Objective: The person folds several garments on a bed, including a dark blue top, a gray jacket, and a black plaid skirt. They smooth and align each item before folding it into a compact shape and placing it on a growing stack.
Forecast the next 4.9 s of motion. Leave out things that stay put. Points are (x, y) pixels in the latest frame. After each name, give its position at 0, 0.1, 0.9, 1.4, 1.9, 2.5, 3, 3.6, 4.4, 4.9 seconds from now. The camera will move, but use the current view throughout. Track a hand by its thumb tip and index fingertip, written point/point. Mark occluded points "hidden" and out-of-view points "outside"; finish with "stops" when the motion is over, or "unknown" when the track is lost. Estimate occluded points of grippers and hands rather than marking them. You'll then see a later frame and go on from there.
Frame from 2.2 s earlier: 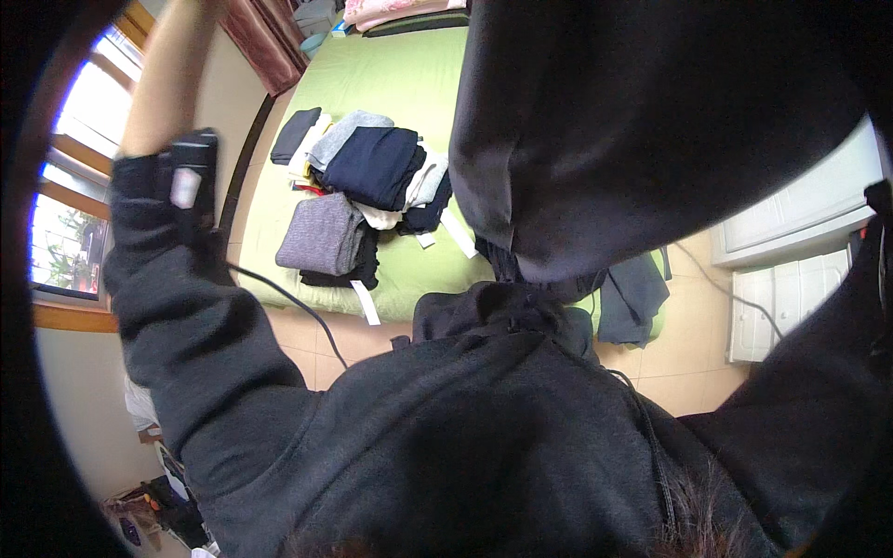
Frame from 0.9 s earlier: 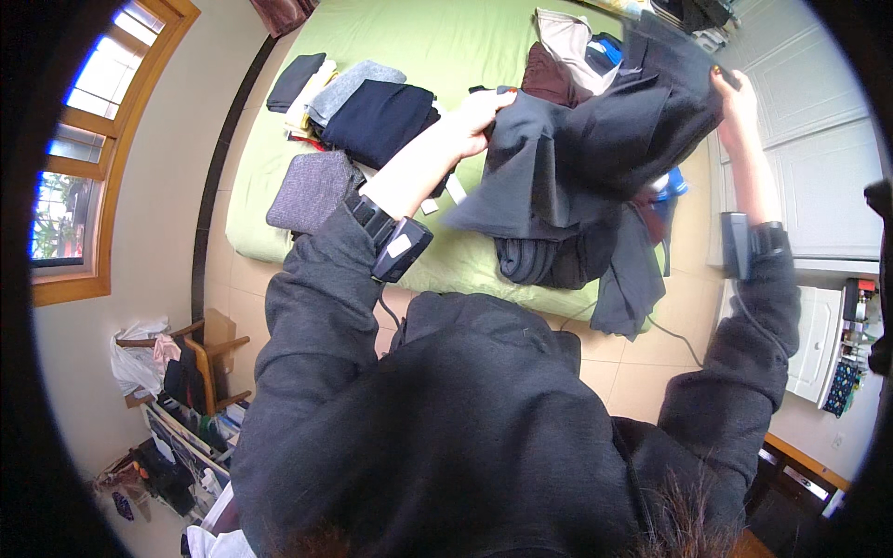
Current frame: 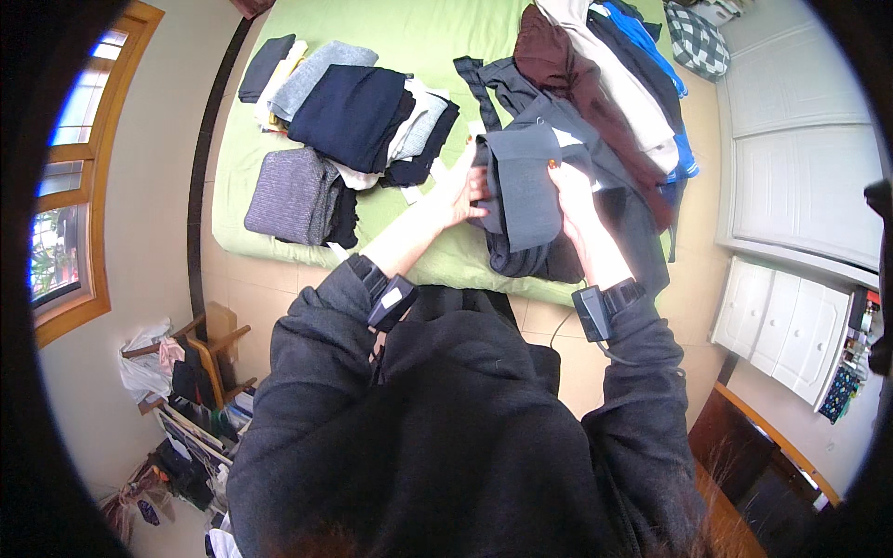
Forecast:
dark gray trousers: (527, 179) (529, 180) (514, 173) (507, 187) (515, 171) (551, 160) (546, 165) (532, 146) (521, 149) (589, 139)
left hand: (474, 144)/(481, 176) (496, 167)/(506, 181) (514, 217)/(512, 197) (426, 185)/(437, 174) (454, 150)/(456, 138) (471, 199)/(474, 201) (477, 198)/(473, 197) (503, 129)/(507, 119) (437, 82)/(441, 78) unknown
right hand: (549, 167)/(547, 177) (549, 170)/(547, 180) (517, 198)/(513, 177) (573, 191)/(561, 184) (585, 157)/(588, 153) (626, 150)/(631, 151) (602, 172)/(593, 158) (557, 159)/(549, 158) (614, 157)/(611, 139) unknown

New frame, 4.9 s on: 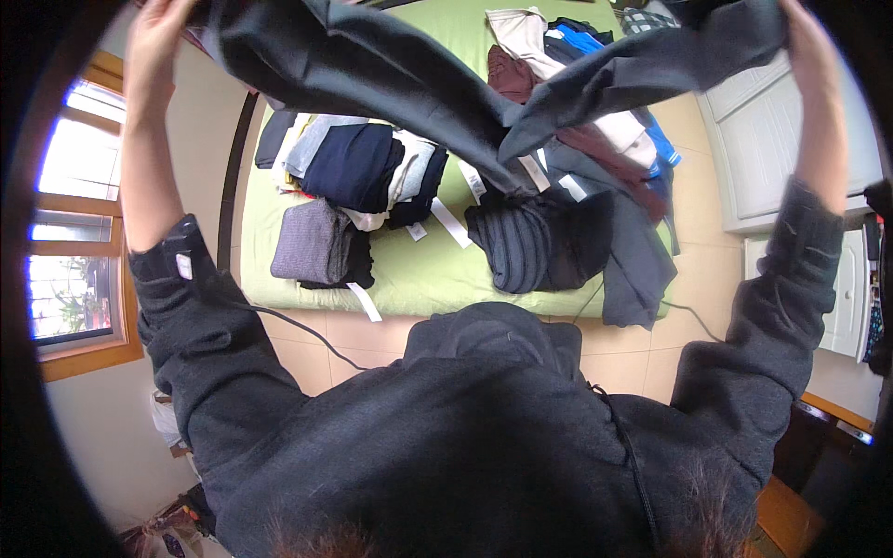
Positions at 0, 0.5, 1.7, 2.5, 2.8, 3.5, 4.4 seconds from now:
dark gray trousers: (505, 126) (487, 145) (490, 116) (496, 136) (498, 145) (500, 149) (504, 165)

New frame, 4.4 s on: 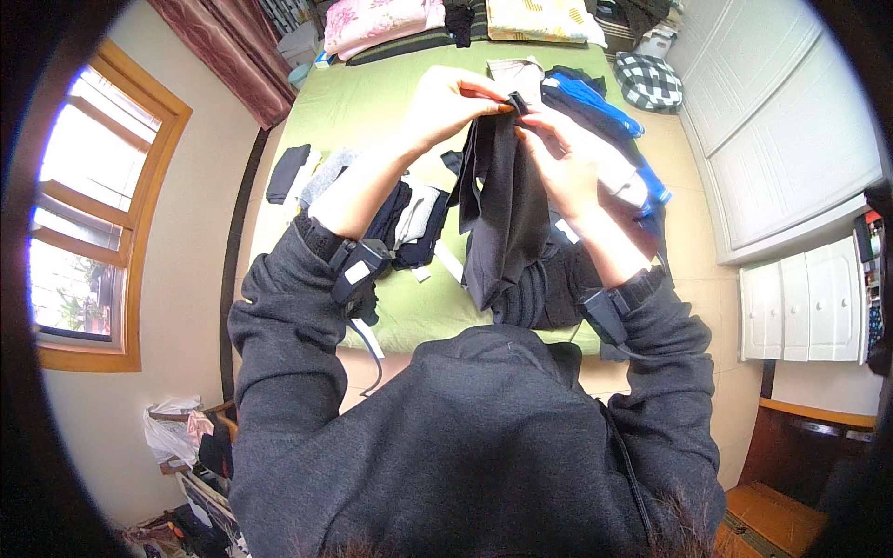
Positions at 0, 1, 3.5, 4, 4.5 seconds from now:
dark gray trousers: (502, 202) (515, 202) (459, 7) (482, 9) (454, 54)
left hand: (499, 107)/(504, 100) (489, 180)/(479, 147) unknown
right hand: (520, 137)/(527, 118) (582, 92)/(580, 82) unknown

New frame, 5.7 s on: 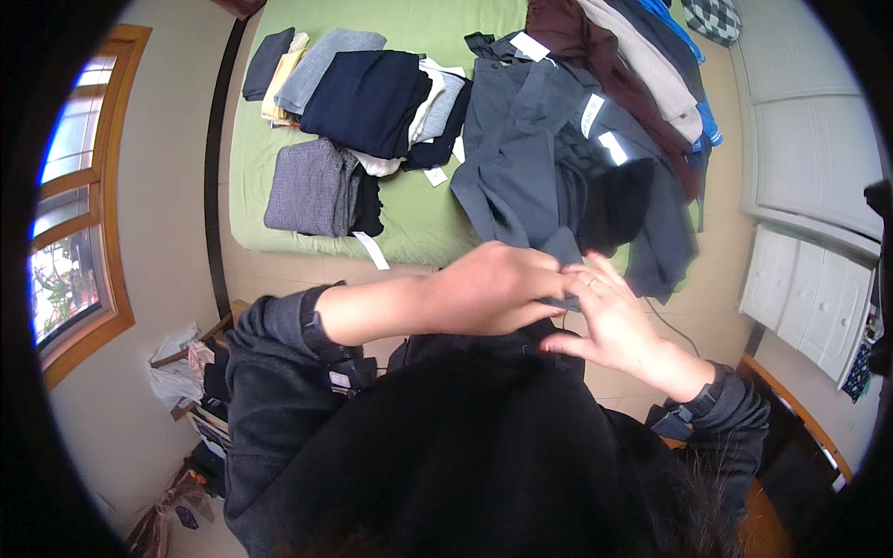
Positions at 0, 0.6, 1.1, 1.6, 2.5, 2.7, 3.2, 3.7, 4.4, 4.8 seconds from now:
dark gray trousers: (519, 174) (584, 209) (630, 231) (610, 253) (628, 215) (627, 224) (636, 279) (674, 330) (660, 345) (649, 317)
left hand: (550, 312)/(548, 296) (539, 238)/(559, 201) (534, 185)/(553, 187) (568, 135)/(554, 146) (563, 64)/(567, 65) (568, 83)/(572, 86) (618, 216)/(627, 220) (717, 382)/(725, 389) (692, 402)/(700, 396) (694, 386)/(695, 393)
right hand: (553, 343)/(559, 275) (759, 433)/(767, 399) unknown

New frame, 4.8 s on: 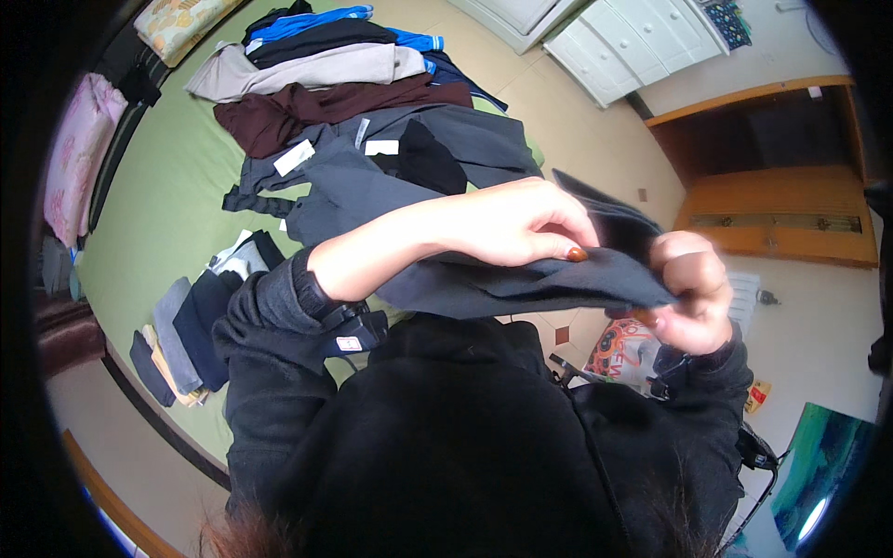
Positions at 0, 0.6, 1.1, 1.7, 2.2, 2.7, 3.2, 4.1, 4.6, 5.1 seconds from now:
dark gray trousers: (467, 276) (441, 279) (449, 280) (456, 275) (453, 215) (465, 193) (464, 184) (439, 173) (455, 185) (441, 207)
left hand: (574, 259)/(586, 258) (597, 272)/(633, 229) (587, 290)/(616, 273) (593, 251)/(592, 243) (532, 144)/(508, 125) (459, 109)/(467, 110) (474, 107)/(474, 89) (432, 50)/(427, 28) (408, 106)/(418, 95) (415, 181)/(413, 164)
right hand: (646, 330)/(662, 288) (599, 309)/(600, 311) (584, 272)/(607, 300) (604, 277)/(606, 280) (633, 216)/(630, 209) (646, 186)/(643, 183) (642, 171)/(637, 168) (658, 167)/(659, 164) (657, 159)/(652, 153) (642, 176)/(638, 166)

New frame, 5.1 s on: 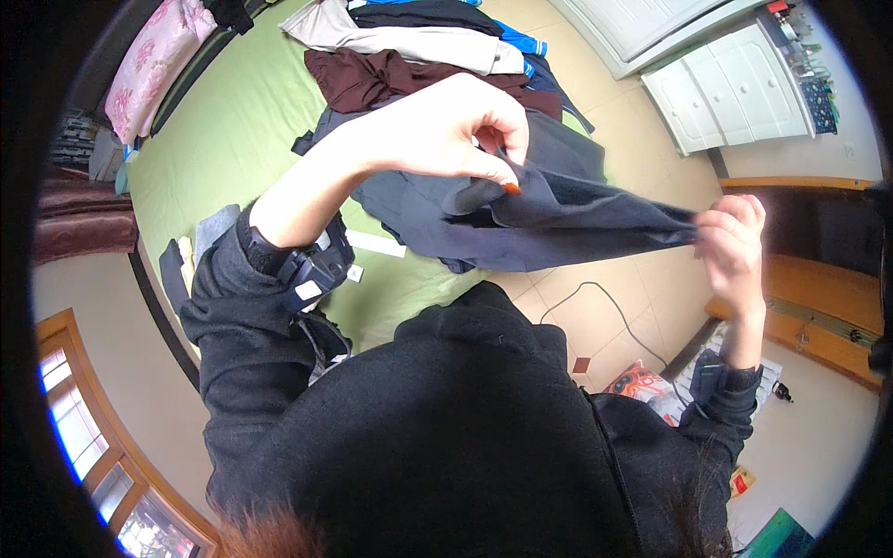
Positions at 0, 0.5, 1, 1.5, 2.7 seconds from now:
dark gray trousers: (516, 216) (512, 214) (513, 210) (506, 223) (517, 187)
left hand: (501, 186)/(503, 168) (490, 168)/(513, 162) (512, 151)/(513, 133) (587, 126)/(583, 98) (572, 35)/(572, 40)
right hand: (708, 241)/(707, 231) (712, 222)/(710, 215) (715, 223)/(713, 214) (662, 240)/(654, 242) (570, 268)/(558, 264)

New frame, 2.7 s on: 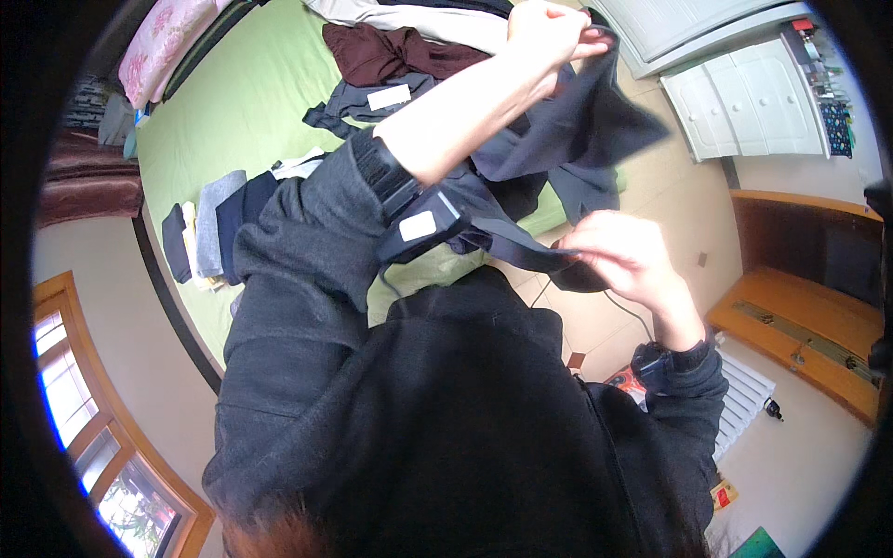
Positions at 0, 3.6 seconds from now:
dark gray trousers: (530, 160) (525, 66)
left hand: (597, 20)/(596, 24) (539, 171)/(551, 174)

